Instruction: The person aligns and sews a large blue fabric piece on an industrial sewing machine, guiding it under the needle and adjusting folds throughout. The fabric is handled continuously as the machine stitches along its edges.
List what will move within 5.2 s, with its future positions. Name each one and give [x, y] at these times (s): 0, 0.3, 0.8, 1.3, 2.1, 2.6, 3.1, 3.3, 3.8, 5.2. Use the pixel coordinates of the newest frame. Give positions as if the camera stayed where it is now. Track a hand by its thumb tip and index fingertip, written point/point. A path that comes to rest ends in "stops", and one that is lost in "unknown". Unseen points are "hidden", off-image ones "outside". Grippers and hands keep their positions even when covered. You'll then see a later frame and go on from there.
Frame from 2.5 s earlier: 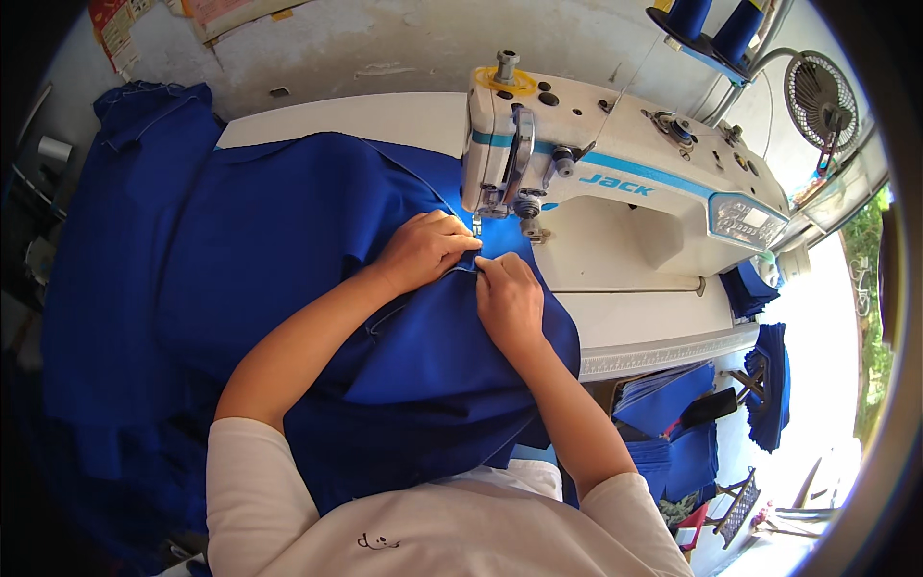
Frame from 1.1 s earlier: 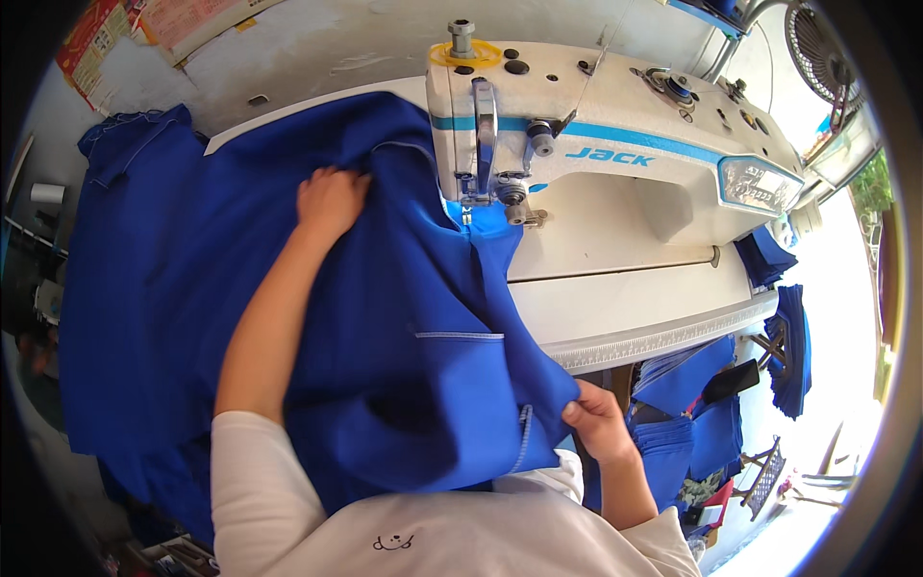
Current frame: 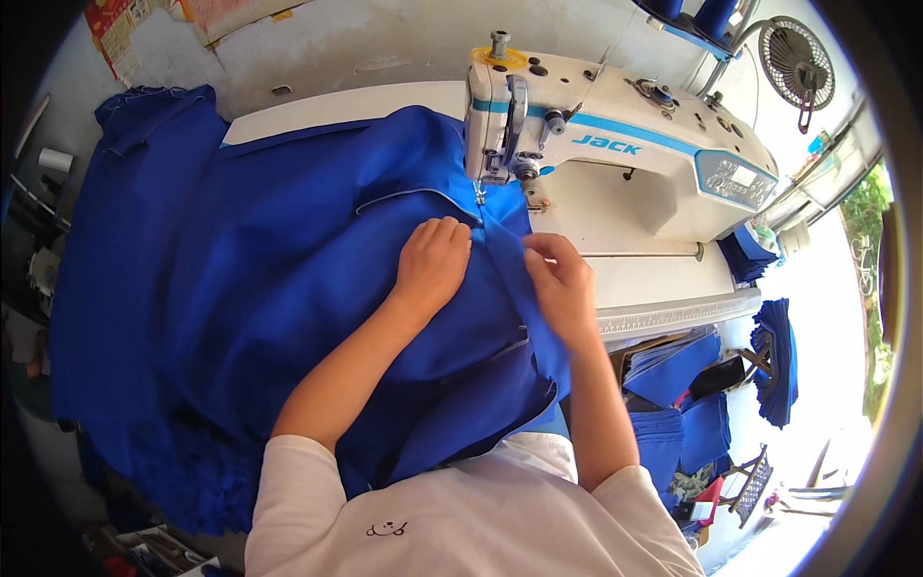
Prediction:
left hand: [465, 248]/[462, 240] [494, 304]/[498, 262] [504, 349]/[514, 327] [482, 247]/[494, 244] [474, 253]/[481, 235] [485, 285]/[495, 258] [482, 265]/[487, 235] [478, 267]/[487, 237] [479, 277]/[488, 250] unknown
right hand: [529, 254]/[527, 244] [521, 249]/[516, 250] [491, 278]/[510, 262] [499, 276]/[509, 266] [500, 276]/[498, 264] [503, 269]/[503, 259] [501, 272]/[498, 257] [501, 268]/[496, 256] [494, 264]/[496, 262] [738, 287]/[739, 287]

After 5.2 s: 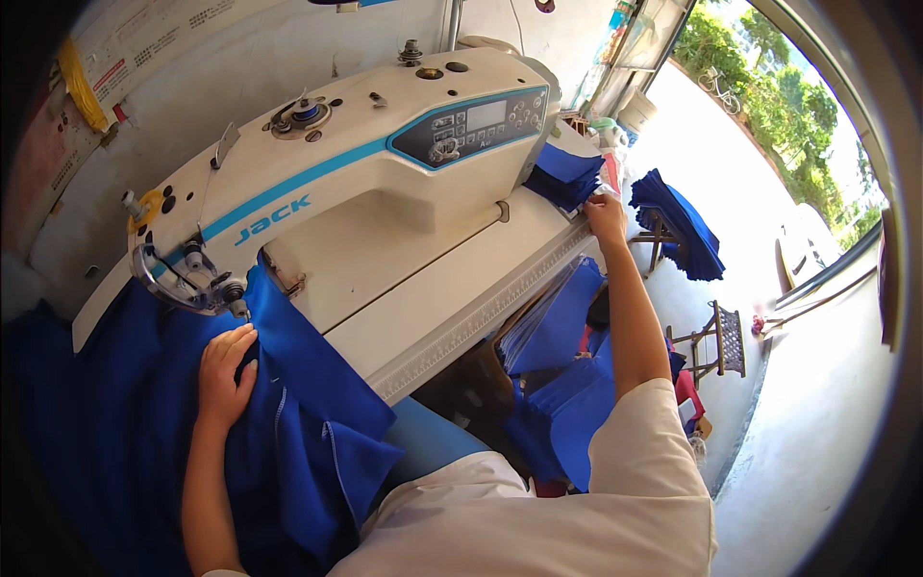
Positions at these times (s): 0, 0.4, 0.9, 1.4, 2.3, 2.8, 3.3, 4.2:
large blue fabric piece: hidden [170, 420] [171, 422] [182, 428] [159, 428] [160, 428] [161, 438] [180, 443]
small white label: hidden hidden [596, 193] [367, 318] [267, 334] [265, 329] hidden hidden
right hand: [587, 203]/[590, 201] [595, 208]/[590, 202] [599, 200]/[598, 201] [366, 294]/[365, 306] [266, 325]/[268, 328] [269, 337]/[280, 334] [282, 339]/[284, 336] [294, 330]/[289, 327]

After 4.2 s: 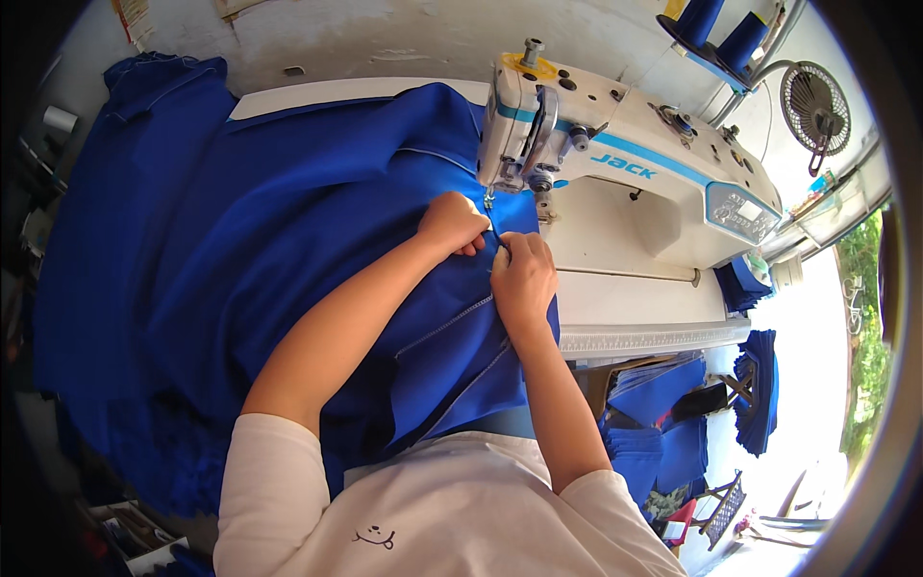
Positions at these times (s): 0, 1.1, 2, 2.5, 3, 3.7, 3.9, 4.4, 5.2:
large blue fabric piece: [335, 260] [338, 236] [356, 237] [369, 200] [326, 232] [320, 235] stops
left hand: [485, 224]/[479, 236] [466, 234]/[483, 227] [275, 269]/[269, 242] [417, 157]/[428, 145] [474, 197]/[491, 182] [475, 287]/[480, 264] [483, 314]/[490, 293] [462, 294]/[462, 278] [446, 296]/[446, 291]
right hand: [506, 248]/[505, 242] [486, 244]/[489, 245] [512, 381]/[502, 371] [501, 392]/[487, 383] [501, 349]/[499, 327] [492, 291]/[496, 290] [497, 246]/[506, 248] [496, 266]/[509, 259] [494, 281]/[497, 277]

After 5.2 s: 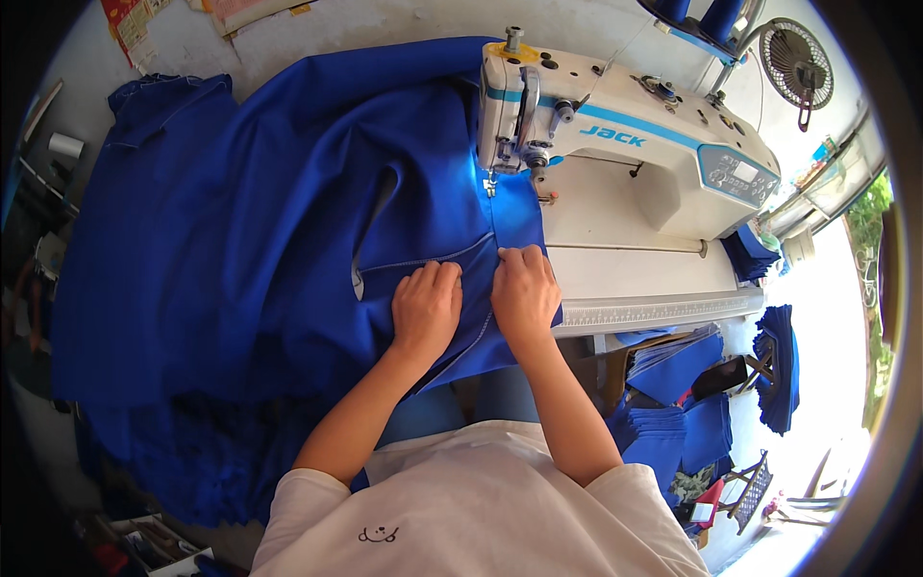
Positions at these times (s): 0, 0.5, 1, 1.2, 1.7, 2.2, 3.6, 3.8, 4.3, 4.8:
large blue fabric piece: [327, 231] [328, 230] [329, 227] [329, 227] [335, 226] [335, 223] [342, 209] [341, 210] [341, 202] [348, 196]
left hand: [456, 280]/[456, 275] [445, 278]/[447, 270] [490, 258]/[496, 238] [491, 258]/[495, 240] [487, 294]/[497, 271] [487, 268]/[498, 246] [488, 237]/[488, 225] [486, 227]/[483, 224] [472, 240]/[480, 227] [474, 238]/[486, 226]
right hand: [503, 263]/[505, 259] [502, 267]/[505, 271] [504, 267]/[507, 275] [506, 265]/[509, 274] [511, 260]/[511, 264] [500, 268]/[501, 263] [518, 281]/[519, 271] [510, 251]/[510, 241] [489, 231]/[491, 229] [493, 231]/[497, 232]

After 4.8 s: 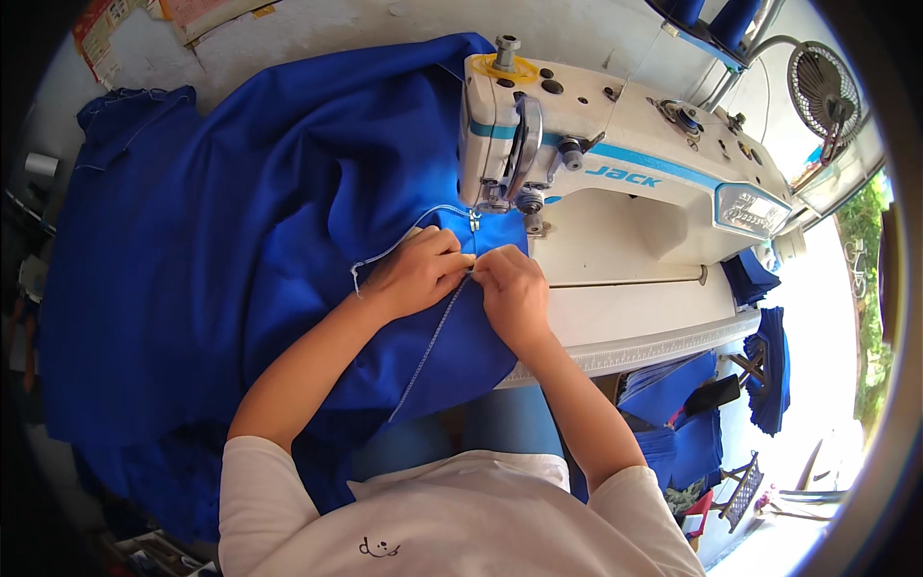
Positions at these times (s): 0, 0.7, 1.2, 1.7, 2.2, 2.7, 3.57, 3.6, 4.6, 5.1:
large blue fabric piece: [314, 235] [311, 233] [312, 236] [312, 235] [310, 234] [305, 240] [299, 247] [297, 248] [302, 233] [300, 235]
left hand: [456, 273]/[470, 260] [459, 276]/[468, 264] [467, 249]/[472, 243] [473, 246]/[474, 242] [464, 235]/[461, 230] [467, 286]/[476, 257] [468, 266]/[479, 239] [468, 266]/[479, 240] [463, 258]/[474, 234] [476, 303]/[479, 271]
right hand: [478, 266]/[482, 268] [490, 280]/[490, 276] [484, 284]/[483, 260] [486, 286]/[482, 259] [485, 283]/[479, 252] [486, 272]/[478, 245] [514, 328]/[490, 313] [514, 328]/[491, 314] [501, 320]/[489, 315] [500, 309]/[488, 302]

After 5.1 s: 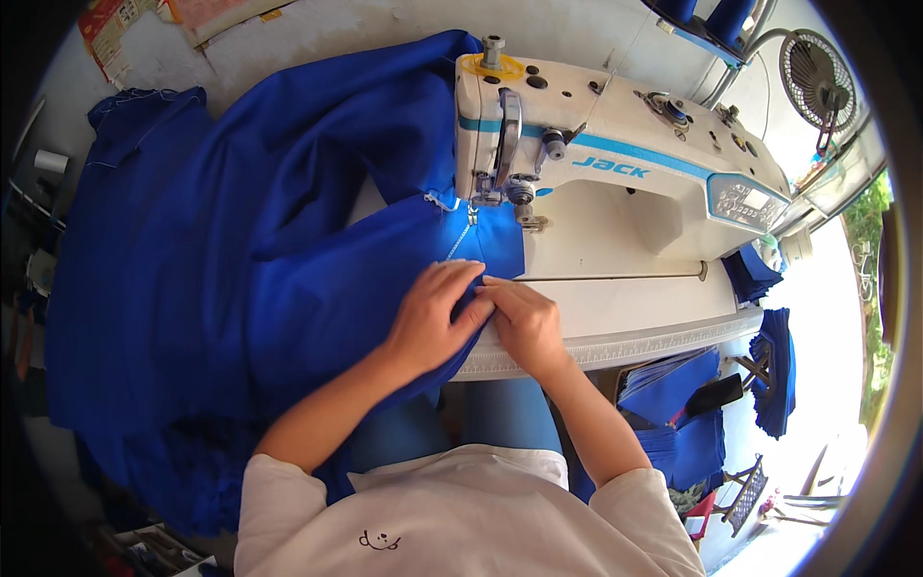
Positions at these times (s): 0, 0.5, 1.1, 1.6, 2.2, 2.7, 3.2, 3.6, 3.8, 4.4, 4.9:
large blue fabric piece: [306, 228] [305, 230] [306, 222] [307, 216] [301, 226] [299, 224] [301, 217] [307, 208] [301, 210] [300, 243] [293, 235]
left hand: [474, 295]/[477, 264] [443, 341]/[455, 319] [465, 273]/[481, 246] [479, 292]/[483, 251] [451, 285]/[475, 258] [456, 272]/[474, 260] [453, 252]/[470, 245] [452, 226]/[464, 223] [451, 227]/[465, 223] [485, 262]/[476, 230] [485, 263]/[478, 234]
right hand: [498, 302]/[486, 294] [488, 319]/[483, 313] [480, 314]/[484, 305] [490, 275]/[488, 270] [486, 275]/[484, 271] [491, 272]/[484, 259] [492, 264]/[483, 250] [427, 377]/[416, 364] [382, 401]/[381, 379] [783, 240]/[779, 229] [781, 230]/[774, 223]

